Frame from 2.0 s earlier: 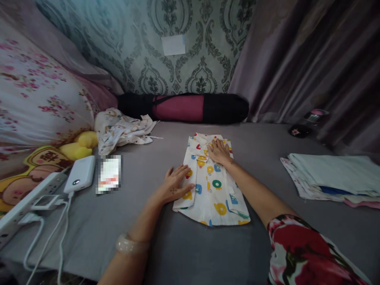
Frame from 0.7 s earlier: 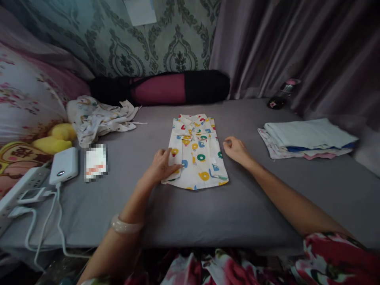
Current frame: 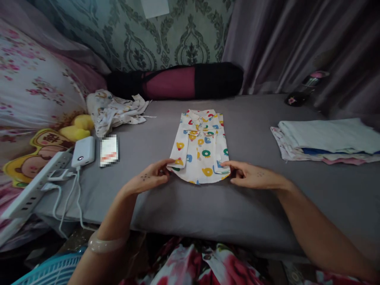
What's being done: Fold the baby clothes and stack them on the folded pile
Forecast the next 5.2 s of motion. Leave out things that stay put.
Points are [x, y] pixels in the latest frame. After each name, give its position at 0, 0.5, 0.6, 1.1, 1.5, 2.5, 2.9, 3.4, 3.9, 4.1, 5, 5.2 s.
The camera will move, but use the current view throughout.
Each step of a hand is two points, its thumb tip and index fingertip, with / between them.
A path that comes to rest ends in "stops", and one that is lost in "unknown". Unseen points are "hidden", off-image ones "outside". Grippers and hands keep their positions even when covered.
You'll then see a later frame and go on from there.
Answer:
white baby shirt with colorful letters: [201, 147] [201, 147] [201, 146] [201, 137] [201, 137] [200, 135] stops
left hand: [172, 176]/[178, 162] [173, 169]/[181, 164] [174, 167]/[181, 162] [175, 154]/[174, 157] [177, 152]/[174, 154] [201, 159]/[204, 149] [200, 159]/[203, 149] [195, 156]/[198, 146] [189, 154]/[193, 144] [188, 154]/[191, 145] [193, 160]/[195, 160] [193, 157]/[195, 156]
right hand: [230, 181]/[219, 167] [231, 172]/[217, 165] [230, 172]/[217, 165] [226, 157]/[227, 163] [227, 155]/[232, 161] [211, 166]/[203, 154] [211, 165]/[203, 156] [205, 160]/[198, 149] [213, 155]/[205, 143] [212, 157]/[207, 145] [205, 161]/[201, 158] [207, 160]/[203, 155]

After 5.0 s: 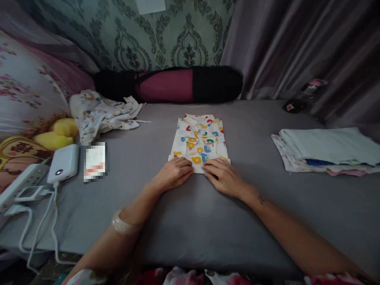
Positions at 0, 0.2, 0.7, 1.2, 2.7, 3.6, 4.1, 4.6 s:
left hand: [193, 173]/[194, 172] [193, 170]/[194, 169] [179, 166]/[187, 160] [169, 171]/[188, 160] [179, 135]/[179, 138] [180, 134]/[177, 135] [180, 133]/[177, 135] [194, 138]/[189, 132]
right hand: [206, 174]/[201, 171] [208, 173]/[203, 167] [223, 164]/[213, 158] [235, 172]/[216, 161] [224, 138]/[223, 139] [224, 134]/[225, 137] [224, 135]/[227, 134] [209, 135]/[209, 133]

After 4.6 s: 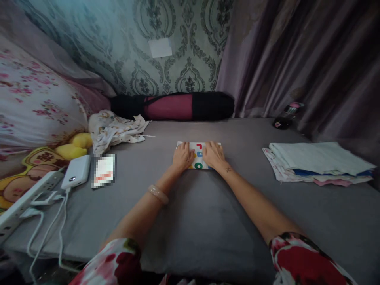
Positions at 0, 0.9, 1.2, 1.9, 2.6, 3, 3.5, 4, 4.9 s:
left hand: [193, 150]/[189, 145] [197, 152]/[196, 146] [197, 153]/[196, 145] [197, 153]/[190, 144] [191, 153]/[185, 145] [187, 158]/[184, 151] [191, 162]/[185, 152] [193, 165]/[186, 154] [187, 162]/[185, 154]
right hand: [205, 148]/[206, 146] [199, 153]/[198, 146] [200, 153]/[202, 144] [201, 154]/[204, 146] [208, 151]/[213, 145] [191, 159]/[195, 150] [194, 153]/[196, 146] [194, 155]/[197, 147] [206, 150]/[211, 145]

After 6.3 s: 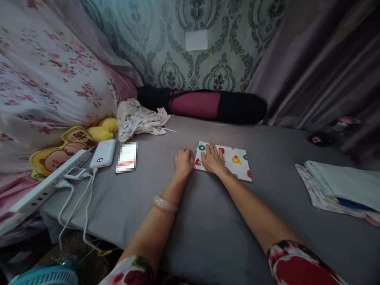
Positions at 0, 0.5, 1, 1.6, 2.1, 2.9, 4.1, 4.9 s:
left hand: [190, 155]/[193, 153] [186, 154]/[190, 151] [185, 155]/[188, 150] [189, 155]/[192, 150] [208, 163]/[208, 156] unknown
right hand: [203, 153]/[207, 145] [197, 149]/[200, 142] [195, 150]/[198, 144] [196, 155]/[198, 148] [213, 157]/[214, 148] [224, 158]/[227, 150] [231, 157]/[234, 149] [236, 157]/[238, 144]

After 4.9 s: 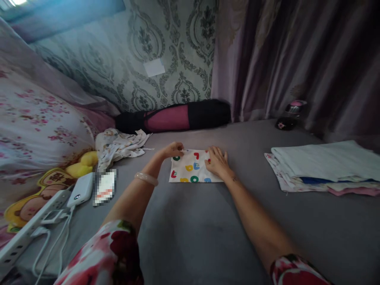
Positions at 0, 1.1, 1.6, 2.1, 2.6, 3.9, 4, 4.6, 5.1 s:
white baby shirt with colorful letters: [196, 165] [200, 170] [198, 148] [196, 162] [199, 166] stops
left hand: [182, 155]/[183, 152] [174, 154]/[173, 154] [175, 149]/[179, 148] [173, 172]/[181, 169] [184, 162]/[188, 157] [194, 159]/[190, 152] [194, 159]/[190, 151] [183, 165]/[182, 158] [179, 164]/[180, 159]
right hand: [207, 160]/[208, 148] [222, 151]/[220, 149] [220, 146]/[213, 145] [218, 169]/[212, 170] [205, 154]/[203, 151] [207, 160]/[214, 153] [207, 160]/[214, 153] [203, 159]/[212, 152] [198, 158]/[205, 150]

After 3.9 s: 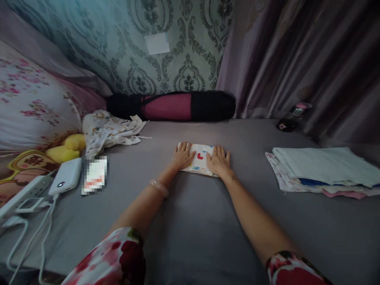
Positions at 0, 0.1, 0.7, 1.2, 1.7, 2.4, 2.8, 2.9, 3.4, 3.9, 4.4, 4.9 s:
left hand: [195, 152]/[190, 144] [195, 152]/[191, 144] [183, 158]/[182, 150] [179, 156]/[180, 150] [178, 157]/[179, 150] [167, 156]/[171, 148] [166, 157]/[170, 147] [166, 157]/[170, 147] [165, 155]/[168, 147] [177, 156]/[179, 147] [183, 159]/[184, 151] [187, 160]/[184, 152]
right hand: [208, 154]/[215, 147] [208, 154]/[215, 147] [204, 153]/[213, 146] [200, 151]/[206, 143] unknown

